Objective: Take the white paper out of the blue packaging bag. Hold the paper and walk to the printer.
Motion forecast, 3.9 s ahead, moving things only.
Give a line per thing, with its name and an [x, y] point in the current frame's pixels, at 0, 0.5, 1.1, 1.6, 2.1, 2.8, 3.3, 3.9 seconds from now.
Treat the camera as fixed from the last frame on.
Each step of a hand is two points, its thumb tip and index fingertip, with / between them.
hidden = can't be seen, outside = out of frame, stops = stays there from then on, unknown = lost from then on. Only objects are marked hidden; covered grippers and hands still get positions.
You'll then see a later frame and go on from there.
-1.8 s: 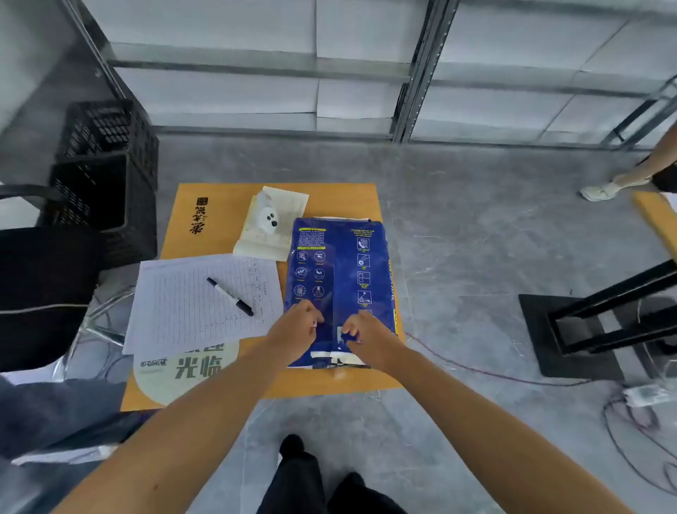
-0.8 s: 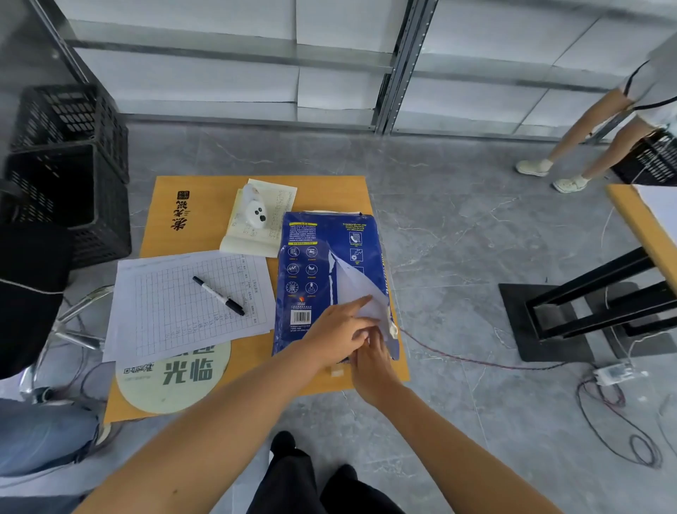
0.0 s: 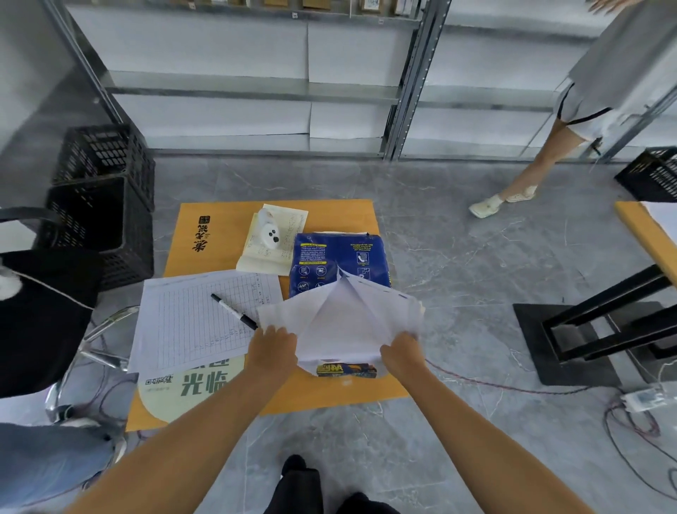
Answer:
white paper sheets: [343, 326] [343, 326] [345, 326] [345, 324] [343, 324] [345, 338] [341, 358] [342, 358]
left hand: [288, 346]/[284, 342] [288, 354]/[291, 367] [293, 351]/[284, 361] [297, 349]/[295, 352] [293, 352]/[291, 351] [297, 362]/[298, 368] [290, 382]/[298, 366] [301, 359]/[306, 366]
right hand: [388, 347]/[392, 348] [399, 347]/[396, 348] [398, 342]/[396, 350] [394, 337]/[393, 344] [383, 343]/[391, 341] [389, 380]/[391, 365] [378, 393]/[375, 376] [385, 353]/[379, 354]

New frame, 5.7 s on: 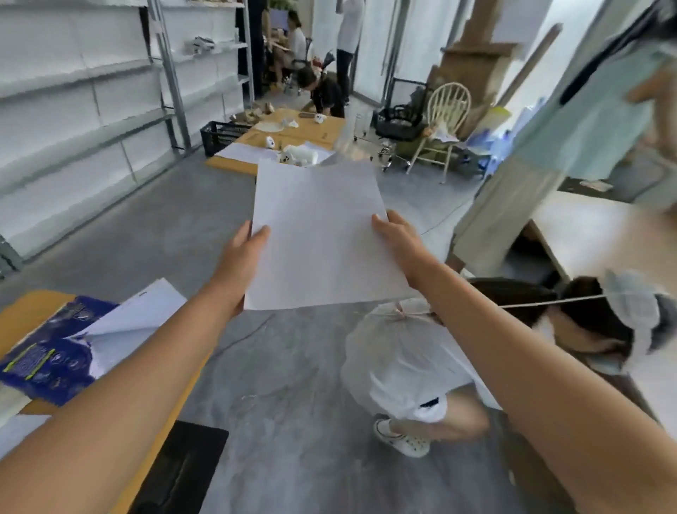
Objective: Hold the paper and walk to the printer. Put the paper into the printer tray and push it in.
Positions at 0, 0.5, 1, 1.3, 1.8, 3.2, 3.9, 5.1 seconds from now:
white paper sheets: [323, 235] outside hidden hidden hidden hidden hidden hidden
right hand: [375, 221]/[369, 223] outside unknown

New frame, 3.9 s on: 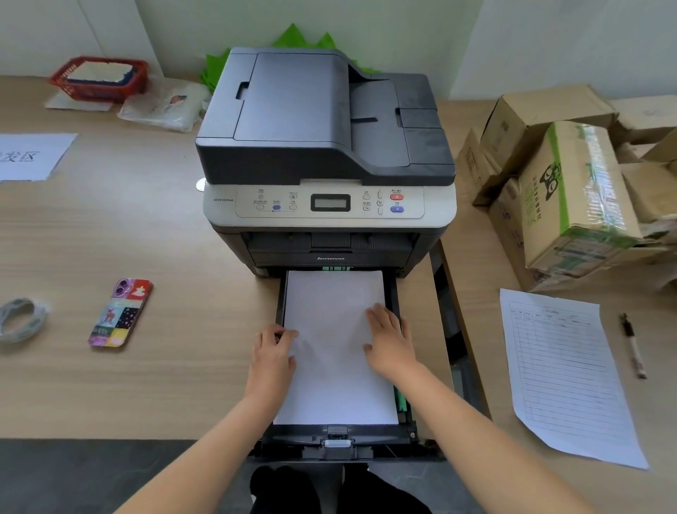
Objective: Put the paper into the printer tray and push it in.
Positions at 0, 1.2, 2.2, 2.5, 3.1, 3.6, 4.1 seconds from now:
white paper sheets: [335, 348] [344, 371] [344, 371] [344, 371] [344, 371] [344, 371] hidden
black printer paper tray: [336, 369] [338, 368] [339, 353] [340, 355] [335, 328] [335, 299] [332, 274]
left hand: [286, 362]/[294, 339] [264, 387]/[280, 377] [307, 422]/[288, 390] [312, 437]/[309, 407] [318, 398]/[312, 391] [305, 345]/[305, 326] [308, 300]/[301, 284]
right hand: [366, 340]/[370, 305] [403, 379]/[403, 372] [388, 380]/[400, 363] [369, 399]/[372, 426] [374, 382]/[360, 385] [371, 330]/[357, 328] [369, 288]/[362, 293]

